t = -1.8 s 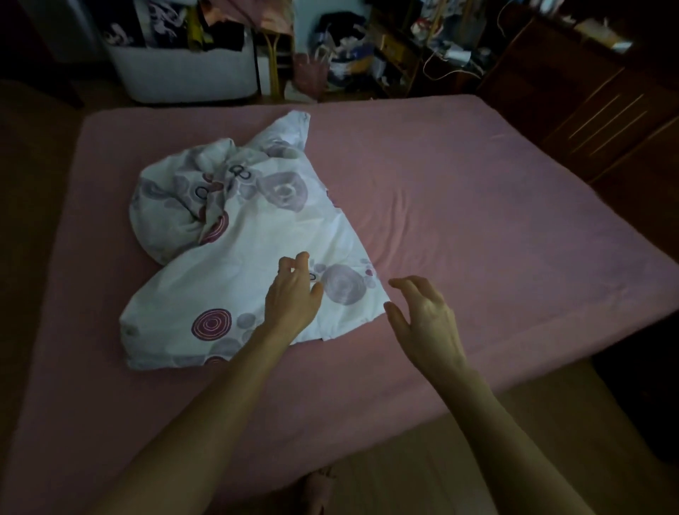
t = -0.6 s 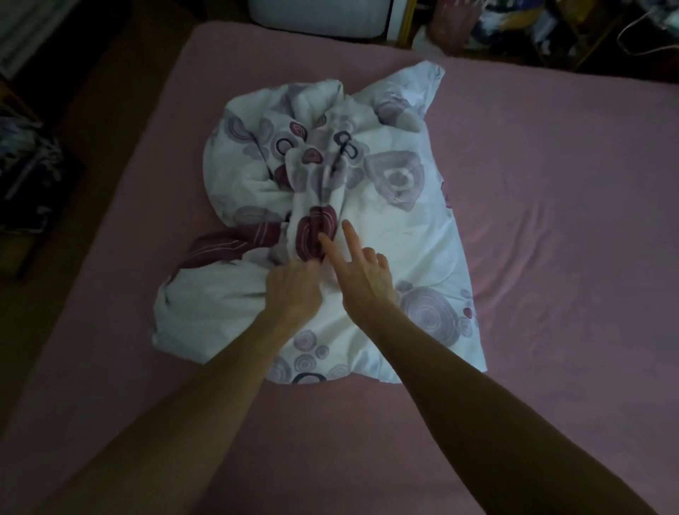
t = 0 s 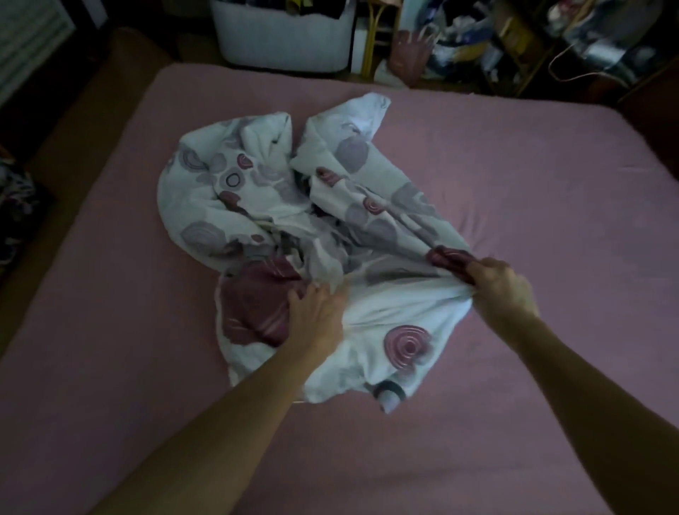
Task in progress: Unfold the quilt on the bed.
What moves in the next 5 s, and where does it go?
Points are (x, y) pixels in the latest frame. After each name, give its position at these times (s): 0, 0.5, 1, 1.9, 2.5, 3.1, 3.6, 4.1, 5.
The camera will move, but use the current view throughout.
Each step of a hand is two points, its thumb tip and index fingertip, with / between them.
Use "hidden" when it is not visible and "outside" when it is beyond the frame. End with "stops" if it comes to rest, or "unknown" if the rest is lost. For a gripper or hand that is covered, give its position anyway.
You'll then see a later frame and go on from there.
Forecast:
white quilt with purple circle pattern: (313, 246) (428, 284) (405, 282) (447, 272) (470, 274) (448, 271) (472, 269) (462, 271) (443, 276)
left hand: (335, 316)/(340, 289) (530, 379)/(542, 373) (429, 331)/(430, 307) (473, 342)/(475, 295) (467, 337)/(474, 293) (499, 338)/(509, 297) (566, 304)/(555, 287) (564, 323)/(540, 295) (448, 330)/(447, 297)
right hand: (479, 289)/(470, 273) (645, 339)/(635, 325) (453, 408)/(455, 332) outside (505, 330)/(515, 282) (595, 326)/(591, 311) (536, 344)/(526, 341) (557, 348)/(542, 333) (565, 344)/(591, 312)

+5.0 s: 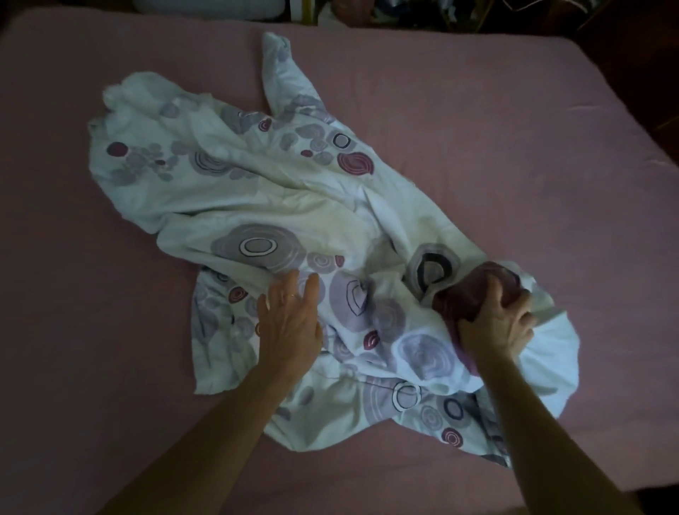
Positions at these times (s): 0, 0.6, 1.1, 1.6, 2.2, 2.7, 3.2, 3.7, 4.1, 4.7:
white quilt with purple circle pattern: (324, 250) (322, 256) (305, 249) (317, 252) (314, 256) (366, 252) (639, 299) (578, 286) (582, 258) outside
left hand: (314, 318)/(313, 277) (295, 319)/(297, 278) (388, 303)/(379, 264) (392, 323)/(388, 322) (395, 296)/(402, 288) (505, 270)/(502, 276) outside outside/(649, 227) (600, 265)/(589, 249) outside
right hand: (464, 322)/(495, 280) (386, 303)/(401, 282) (398, 348)/(395, 328) (482, 308)/(539, 291) (425, 345)/(466, 310) (490, 338)/(494, 313) outside outside (651, 356)/(668, 351) outside

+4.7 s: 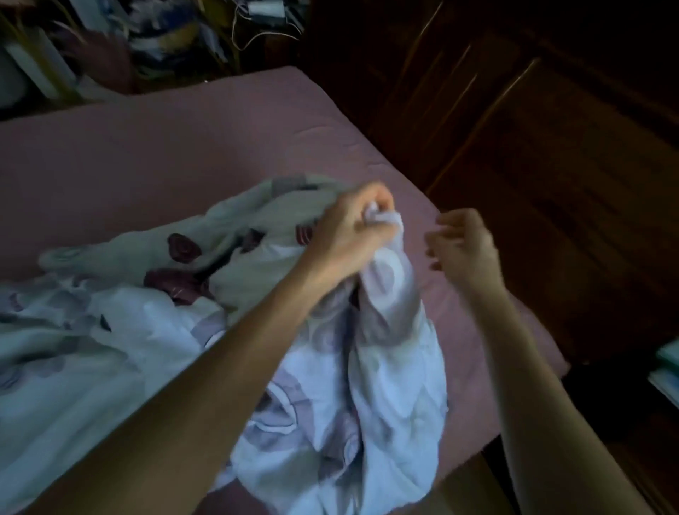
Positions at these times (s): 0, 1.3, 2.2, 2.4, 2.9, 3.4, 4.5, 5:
white quilt with purple circle pattern: (249, 308) (324, 279) (314, 289) (319, 280) (308, 246) (285, 259) (260, 277) (247, 287)
left hand: (390, 224)/(386, 218) (333, 168)/(331, 168) (376, 312)/(375, 304) (364, 266)/(369, 263) (410, 296)/(407, 255) (389, 244)/(368, 222) (320, 283)/(317, 247) (228, 291)/(228, 291)
right hand: (434, 236)/(438, 224) (448, 140)/(453, 129) (430, 318)/(438, 297) (435, 260)/(431, 247) (408, 116)/(402, 99) (391, 260)/(401, 256) (345, 269)/(349, 248) (437, 238)/(426, 228)

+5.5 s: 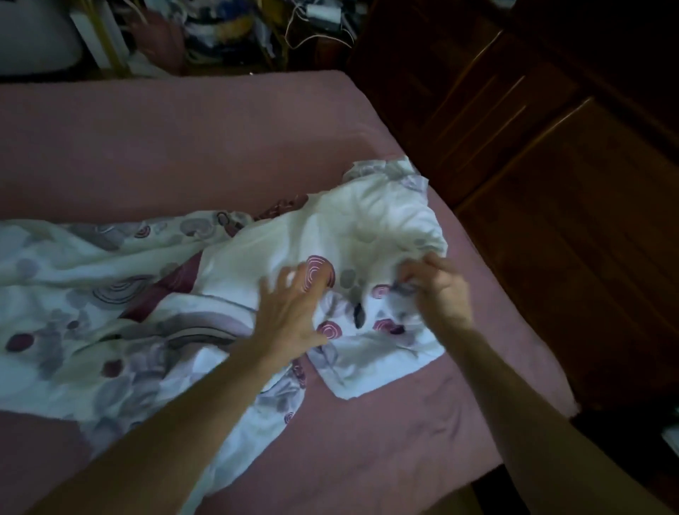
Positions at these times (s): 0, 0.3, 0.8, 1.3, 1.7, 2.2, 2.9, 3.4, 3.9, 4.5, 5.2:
white quilt with purple circle pattern: (223, 303) (258, 284) (279, 267) (359, 291) (370, 286) (379, 283) (368, 278) (399, 291) (361, 279) (367, 279) (403, 303)
left hand: (322, 338)/(315, 272) (341, 264)/(351, 256) (322, 285)/(325, 276) (410, 381)/(402, 377) (436, 303)/(444, 286) (476, 311)/(453, 296) (442, 280)/(453, 240) (470, 319)/(466, 325) (432, 288)/(425, 296) (448, 285)/(439, 285) (432, 218)/(426, 222)
right hand: (411, 284)/(402, 282) (428, 298)/(436, 284) (423, 258)/(426, 257) (489, 350)/(487, 345) (496, 335)/(513, 322) (477, 337)/(471, 342) (520, 324)/(517, 312) (570, 360)/(549, 348) (524, 295)/(519, 264) (482, 316)/(492, 298) (581, 375)/(592, 362)

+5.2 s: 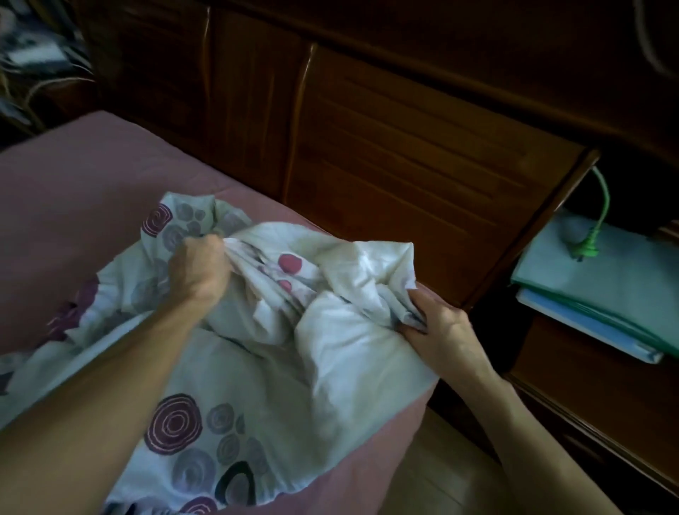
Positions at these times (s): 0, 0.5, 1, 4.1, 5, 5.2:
white quilt with purple circle pattern: (228, 350) (272, 334) (263, 329) (263, 329) (263, 329) (230, 347)
left hand: (202, 249)/(206, 253) (215, 145)/(219, 156) (310, 246)/(293, 194) (286, 204)/(287, 180) (306, 336)/(306, 323) (276, 434)/(276, 422)
right hand: (400, 324)/(397, 311) (436, 314)/(457, 301) (414, 296)/(422, 264) (365, 296)/(366, 258) (337, 360)/(344, 339) (275, 483)/(276, 449)

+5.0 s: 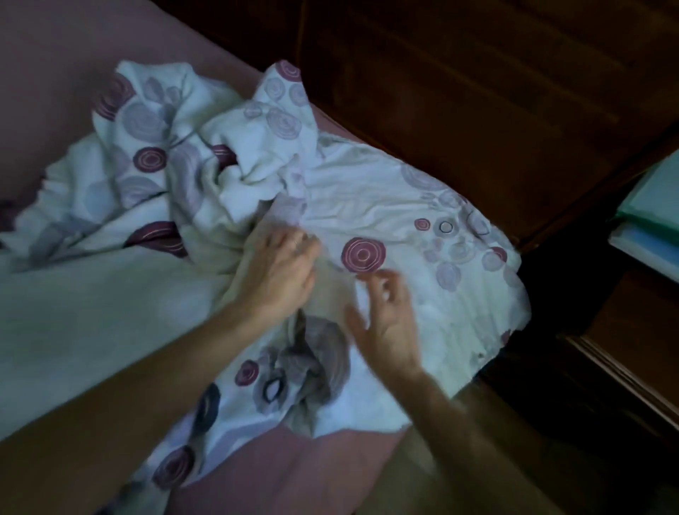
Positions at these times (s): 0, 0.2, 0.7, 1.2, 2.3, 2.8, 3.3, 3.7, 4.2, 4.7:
white quilt with purple circle pattern: (244, 255) (219, 272) (158, 324) (162, 333) (115, 384) (65, 418) outside outside (129, 477) (116, 499)
left hand: (309, 268)/(310, 252) (261, 390)/(261, 377) (188, 493)/(168, 429) (216, 468)/(200, 449) outside/(60, 506) outside outside outside outside outside
right hand: (348, 304)/(359, 276) (260, 441)/(263, 403) (285, 473)/(272, 467) outside/(240, 495) outside outside outside outside outside outside

